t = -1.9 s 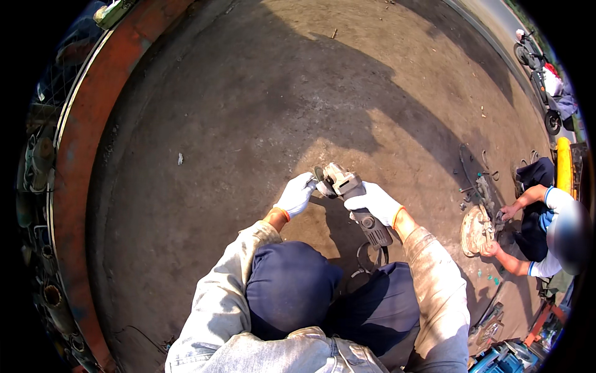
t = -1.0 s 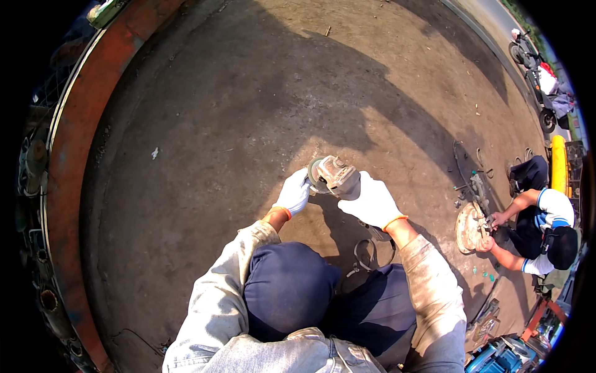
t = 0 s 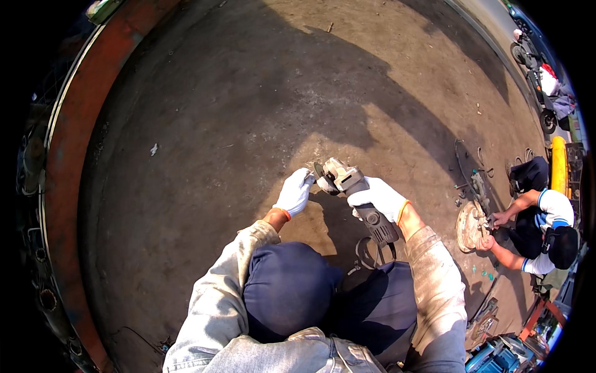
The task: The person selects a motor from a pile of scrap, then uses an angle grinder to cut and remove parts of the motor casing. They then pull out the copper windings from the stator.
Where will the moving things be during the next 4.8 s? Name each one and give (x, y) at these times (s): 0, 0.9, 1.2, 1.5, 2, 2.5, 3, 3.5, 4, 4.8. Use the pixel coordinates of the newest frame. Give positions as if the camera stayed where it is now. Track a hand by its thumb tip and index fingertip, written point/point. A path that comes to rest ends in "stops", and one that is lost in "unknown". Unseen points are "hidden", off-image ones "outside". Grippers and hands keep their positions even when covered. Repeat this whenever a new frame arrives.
corded angle grinder: (358, 193) (355, 192) (355, 188) (354, 187) (350, 185) (351, 186) (353, 195) (362, 196) (370, 192) (378, 193)
small flat metal blade: (311, 175) (312, 177) (314, 176) (314, 175) (314, 176) (314, 177) (314, 178) (311, 179) (286, 173) (311, 182)
left hand: (310, 178)/(310, 178) (313, 179)/(313, 176) (314, 178)/(314, 175) (314, 176)/(313, 174) (315, 175)/(315, 172) (314, 178)/(315, 174) (312, 182)/(312, 179) (312, 180)/(312, 177) (299, 172)/(304, 159) (318, 168)/(324, 172)
right hand: (352, 199)/(350, 195) (350, 201)/(349, 195) (349, 202)/(352, 186) (348, 202)/(361, 183) (352, 197)/(363, 182) (350, 202)/(359, 185) (354, 202)/(348, 197) (362, 200)/(355, 194) (367, 201)/(361, 189) (376, 199)/(370, 189)

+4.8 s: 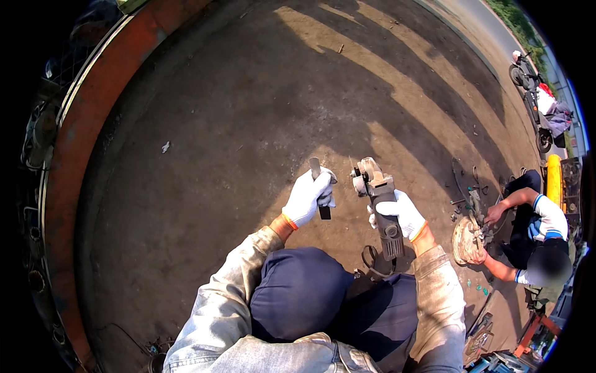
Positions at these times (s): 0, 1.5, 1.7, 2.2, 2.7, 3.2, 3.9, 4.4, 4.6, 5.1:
corded angle grinder: (382, 199) (424, 190) (424, 190) (435, 183) (462, 281) (377, 366) (385, 372) stops
small flat metal blade: (320, 187) (332, 214) (339, 204) (346, 208) (351, 212) (358, 214) (375, 219) (430, 233) (411, 227) (192, 342)
left hand: (327, 175)/(332, 180) (348, 235)/(365, 210) (349, 224)/(347, 195) (359, 199)/(342, 183) (356, 220)/(348, 215) (362, 221)/(355, 218) (378, 221)/(369, 223) (436, 229)/(445, 232) (413, 218)/(424, 220) (168, 329)/(185, 326)
right hand: (379, 206)/(373, 198) (363, 168)/(360, 167) (366, 162)/(360, 159) (365, 140)/(364, 142) (430, 257)/(429, 253) (367, 360)/(364, 360) (345, 341)/(339, 345) (412, 254)/(407, 242) (402, 255)/(395, 256) (392, 286)/(390, 285)

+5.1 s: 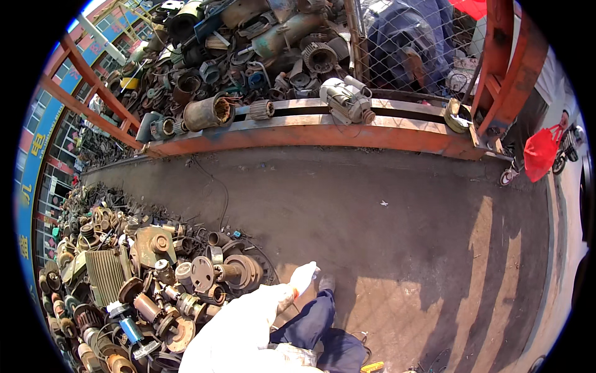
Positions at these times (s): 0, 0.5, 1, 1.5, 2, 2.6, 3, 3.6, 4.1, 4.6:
small flat metal blade: (314, 278) (278, 229) (240, 171) (190, 140) (198, 131) (192, 126) (201, 127) (279, 133) (375, 181) (426, 205)
rusty cylindrical motor stator with windings: (209, 113) (209, 113) (209, 113) (209, 113) (213, 115) (211, 115) (209, 130) (279, 164) (339, 218) (388, 253)
left hand: (315, 264)/(318, 270) (278, 255)/(283, 261) (245, 160)/(253, 160) (192, 138)/(196, 142) (197, 128)/(198, 134) (195, 124)/(198, 130) (203, 127)/(205, 134) (260, 135)/(259, 142) (375, 186)/(367, 190) (425, 216)/(416, 213)
right hand: (377, 344)/(377, 343) (393, 269)/(398, 269) (249, 175)/(255, 172) (245, 123)/(249, 127) (235, 122)/(240, 126) (226, 123)/(232, 129) (217, 136)/(221, 148) (242, 180)/(243, 193) (311, 254)/(310, 256) (361, 281)/(349, 279)

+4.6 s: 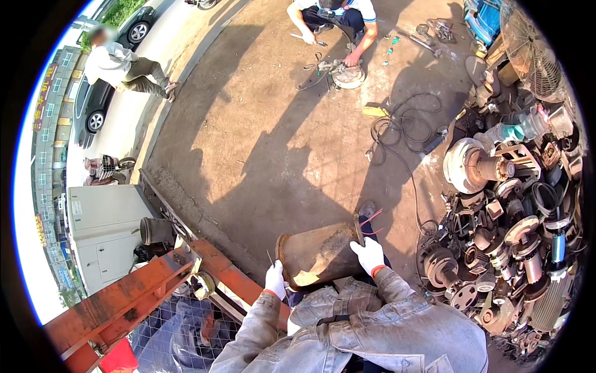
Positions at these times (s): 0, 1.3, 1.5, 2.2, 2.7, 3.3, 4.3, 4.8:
small flat metal blade: (272, 261) (308, 174) (312, 170) (300, 171) (290, 173) (278, 162) (320, 185) (304, 179)
rusty cylindrical motor stator with windings: (320, 256) (334, 192) (338, 185) (320, 167) (311, 164) (307, 163) (299, 156) (299, 156)
left hand: (278, 256)/(283, 258) (310, 174)/(310, 179) (315, 168)/(317, 172) (311, 180)/(309, 176) (295, 168)/(300, 166) (279, 159)/(283, 163) (321, 185)/(317, 183) (298, 183)/(296, 172)
right hand: (352, 243)/(361, 243) (345, 210)/(347, 210) (348, 202)/(351, 204) (312, 181)/(322, 181) (289, 163)/(299, 166) (329, 155)/(332, 155) (317, 188)/(313, 177) (313, 181)/(308, 180)

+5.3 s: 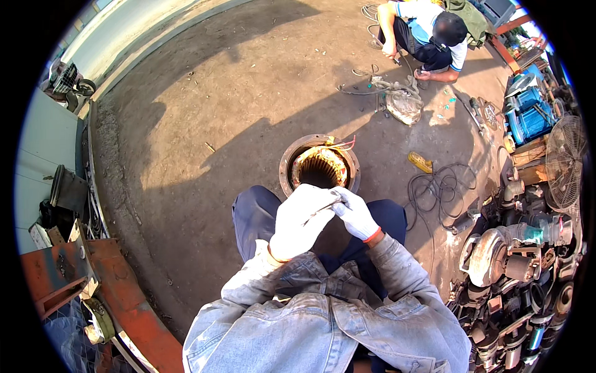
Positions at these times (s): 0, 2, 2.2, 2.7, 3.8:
corded angle grinder: (463, 222) (427, 215) (394, 217) (370, 226) (359, 235)
small flat metal blade: (331, 201) (393, 231) hidden hidden (322, 240)
left hand: (327, 212)/(332, 197) (400, 235)/(391, 226) (387, 244)/(374, 232) (364, 256)/(356, 245) (323, 241)/(316, 238)
right hand: (330, 206)/(324, 200) (418, 220)/(423, 215) (384, 221)/(379, 211) (362, 221)/(358, 220) (359, 243)/(355, 220)

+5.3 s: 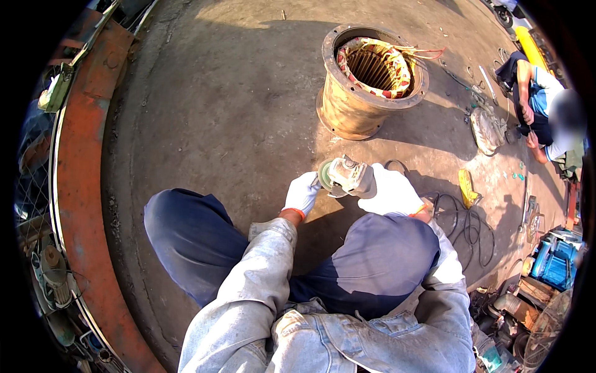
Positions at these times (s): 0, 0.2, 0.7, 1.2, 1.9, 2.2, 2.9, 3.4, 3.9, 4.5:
corded angle grinder: (362, 182) (362, 182) (361, 180) (357, 179) (362, 173) (357, 179) (355, 171) (347, 177) (348, 177) (352, 171)
right hand: (362, 201)/(371, 179) (361, 201)/(370, 179) (365, 196)/(370, 175) (364, 193)/(367, 172) (366, 189)/(371, 169) (362, 192)/(365, 172) (362, 184)/(365, 163) (357, 184)/(360, 168) (358, 185)/(358, 166) (361, 181)/(363, 161)

